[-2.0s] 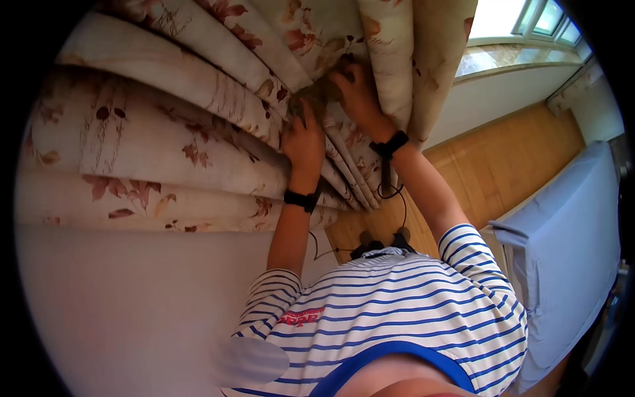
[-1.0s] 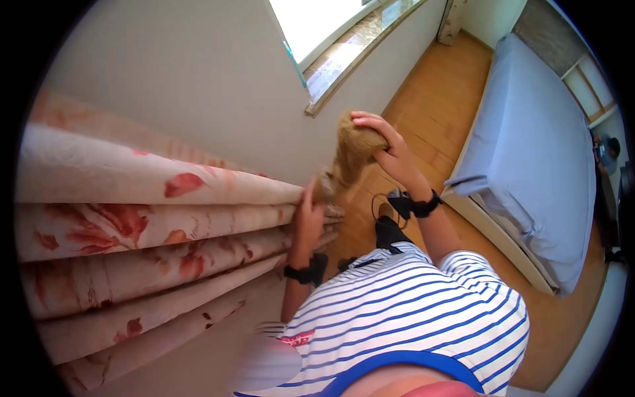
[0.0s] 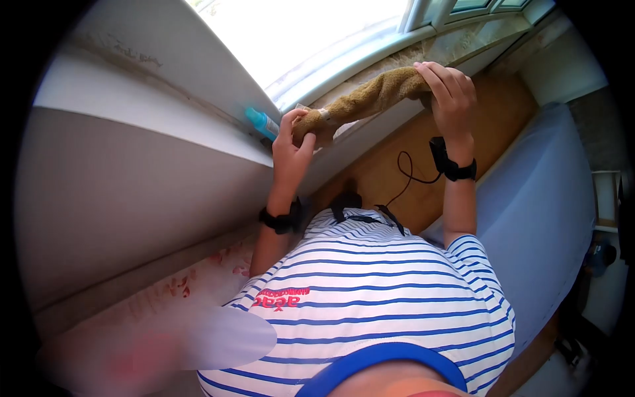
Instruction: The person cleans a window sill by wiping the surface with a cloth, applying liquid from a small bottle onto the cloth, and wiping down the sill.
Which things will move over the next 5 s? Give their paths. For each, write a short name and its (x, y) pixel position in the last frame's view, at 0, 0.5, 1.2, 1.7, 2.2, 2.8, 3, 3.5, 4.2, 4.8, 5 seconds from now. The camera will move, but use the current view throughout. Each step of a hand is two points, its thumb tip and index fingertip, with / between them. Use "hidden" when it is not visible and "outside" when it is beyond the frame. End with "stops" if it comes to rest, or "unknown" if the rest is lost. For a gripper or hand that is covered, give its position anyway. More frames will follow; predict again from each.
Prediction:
brown cloth: (363, 100) (360, 102) (354, 106) (362, 96) (368, 70) (377, 81) (376, 80) (372, 83) (374, 75) (362, 78) (358, 88)
left hand: (312, 134)/(304, 113) (317, 122)/(315, 107) (322, 140)/(308, 122) (315, 119)/(301, 114) (305, 113)/(304, 103) (322, 131)/(330, 116) (322, 131)/(332, 109) (329, 117)/(334, 103) (327, 107)/(322, 87) (303, 112)/(301, 106) (307, 120)/(304, 120)
right hand: (433, 80)/(417, 67) (417, 96)/(398, 85) (411, 98)/(391, 89) (404, 57)/(401, 51) (414, 39)/(410, 35) (424, 71)/(419, 67) (420, 67)/(414, 63) (390, 80)/(387, 68) (356, 99)/(343, 80) (346, 107)/(337, 99) (351, 125)/(338, 120)

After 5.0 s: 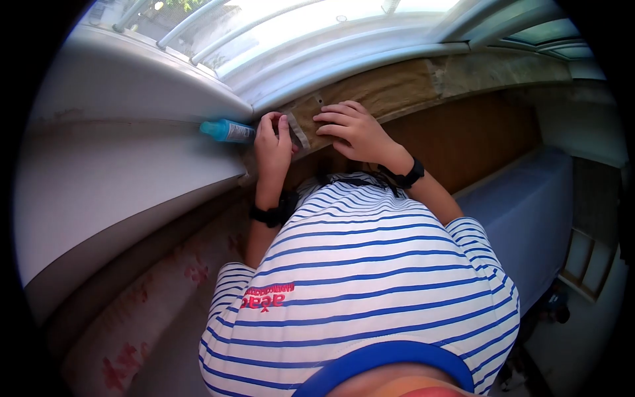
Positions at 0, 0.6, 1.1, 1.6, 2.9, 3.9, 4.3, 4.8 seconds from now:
brown cloth: (357, 96) (348, 103) (345, 92) (416, 83) (516, 63) (502, 138) (459, 221) (366, 251)
left hand: (285, 120)/(283, 117) (287, 125)/(284, 110) (331, 132)/(326, 105) (403, 117)/(389, 84) (515, 77)/(508, 57) (499, 159)/(497, 149) (464, 262)/(461, 269) (376, 269)/(367, 270)
right hand: (334, 139)/(321, 130) (377, 106)/(369, 85) (342, 113)/(333, 94) (406, 94)/(400, 77) (517, 67)/(515, 54) (507, 134)/(499, 125) (455, 165)/(445, 173) (354, 217)/(343, 230)

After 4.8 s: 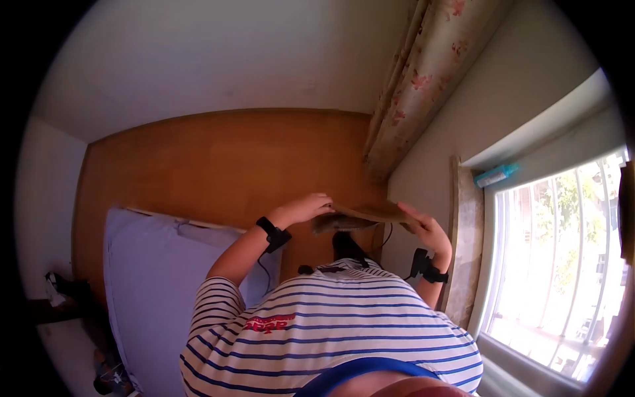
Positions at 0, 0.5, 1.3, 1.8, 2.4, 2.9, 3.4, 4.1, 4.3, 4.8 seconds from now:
brown cloth: (362, 213) (337, 119) (369, 36) (400, 22) outside (385, 11) (368, 47) (376, 3) (377, 2) (387, 38)
cream floral curtain: (427, 74) (427, 74) (427, 74) (472, 65) (443, 16) (460, 33) (452, 50) (431, 21) (429, 21) (458, 44)
left hand: (330, 213)/(330, 205) (302, 113)/(305, 112) (348, 31)/(351, 26) (403, 8)/(409, 7) outside (396, 13)/(401, 17) (373, 45)/(372, 53) outside outside (401, 27)/(409, 30)
right hand: (407, 220)/(401, 205) (373, 109)/(370, 105) (391, 41)/(401, 29) (391, 36)/(403, 36) outside (396, 5)/(403, 5) (379, 47)/(384, 48) (395, 8)/(403, 6) (396, 3)/(404, 3) (387, 48)/(394, 54)

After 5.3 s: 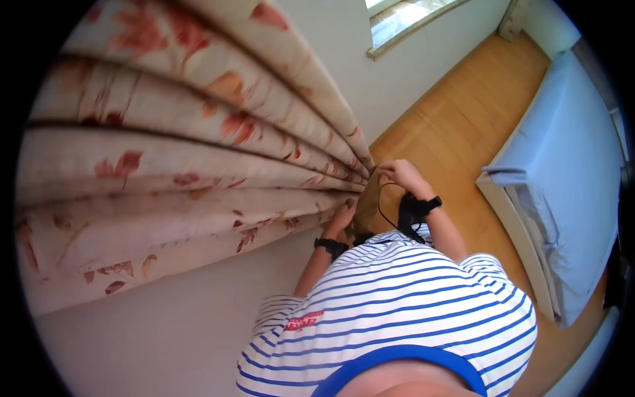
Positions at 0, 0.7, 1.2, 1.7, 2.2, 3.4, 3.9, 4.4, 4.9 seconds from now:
brown cloth: (367, 206) (309, 99) (317, 102) (353, 112) (417, 150) (441, 149) (420, 137) (405, 125) (422, 102)
cream floral curtain: (198, 149) (177, 192) (199, 201) (234, 213) (305, 235) (373, 290) (406, 291) (389, 279) (275, 175)
left hand: (355, 202)/(351, 204) (310, 118)/(278, 124) (326, 95)/(302, 100) (347, 98)/(336, 106) (399, 154)/(396, 162) (495, 243)/(462, 263) (542, 296)/(508, 317) (474, 226)/(545, 264) (371, 112)/(371, 126)
right hand: (379, 175)/(379, 173) (317, 126)/(295, 79) (331, 118)/(309, 104) (365, 127)/(343, 122) (421, 151)/(401, 151) (420, 150)/(405, 156) (400, 137)/(389, 141) (378, 135)/(354, 133) (396, 107)/(384, 111)

